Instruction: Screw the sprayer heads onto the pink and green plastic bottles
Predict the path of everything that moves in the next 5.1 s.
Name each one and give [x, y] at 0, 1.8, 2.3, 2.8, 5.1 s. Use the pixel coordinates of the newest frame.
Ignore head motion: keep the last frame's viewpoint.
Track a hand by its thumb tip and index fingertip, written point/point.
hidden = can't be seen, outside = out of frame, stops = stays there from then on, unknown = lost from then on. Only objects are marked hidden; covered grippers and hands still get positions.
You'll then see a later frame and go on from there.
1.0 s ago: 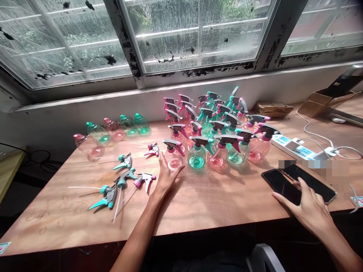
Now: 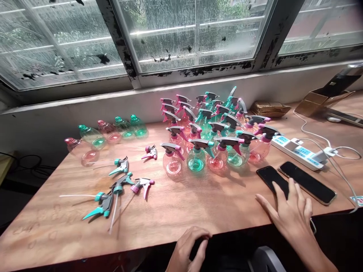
clear pink plastic bottle: [83, 153] [80, 150] [90, 192] outside [176, 203]
pink and grey sprayer head: [151, 153] [151, 153] [151, 153] hidden outside
black smartphone: [276, 184] [288, 195] stops
left hand: [205, 243]/[213, 237] [90, 138]/[71, 142] unknown
right hand: [260, 195]/[271, 184] [230, 208]/[230, 201] [139, 176]/[136, 161] [128, 159]/[130, 153] outside

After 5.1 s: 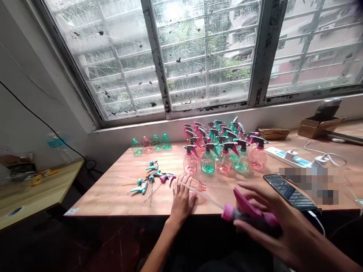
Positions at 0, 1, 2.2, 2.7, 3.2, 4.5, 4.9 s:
clear pink plastic bottle: [192, 185] [194, 182] [204, 184] [208, 187] [205, 186] [209, 190] [210, 189]
pink and grey sprayer head: [254, 214] [234, 183] [228, 182] [229, 181] [228, 182] [238, 184] [238, 184]
left hand: [194, 194]/[192, 178] [194, 181]/[186, 172] [198, 185]/[194, 181] [208, 201]/[199, 176] [200, 187]/[197, 176] [205, 197]/[197, 175] [208, 201]/[201, 179]
right hand: [242, 226]/[246, 190] [235, 175]/[233, 177] [220, 186]/[222, 179] [229, 182]/[225, 188] [224, 186]/[225, 189] [227, 188]/[228, 187] [227, 189]/[228, 186]

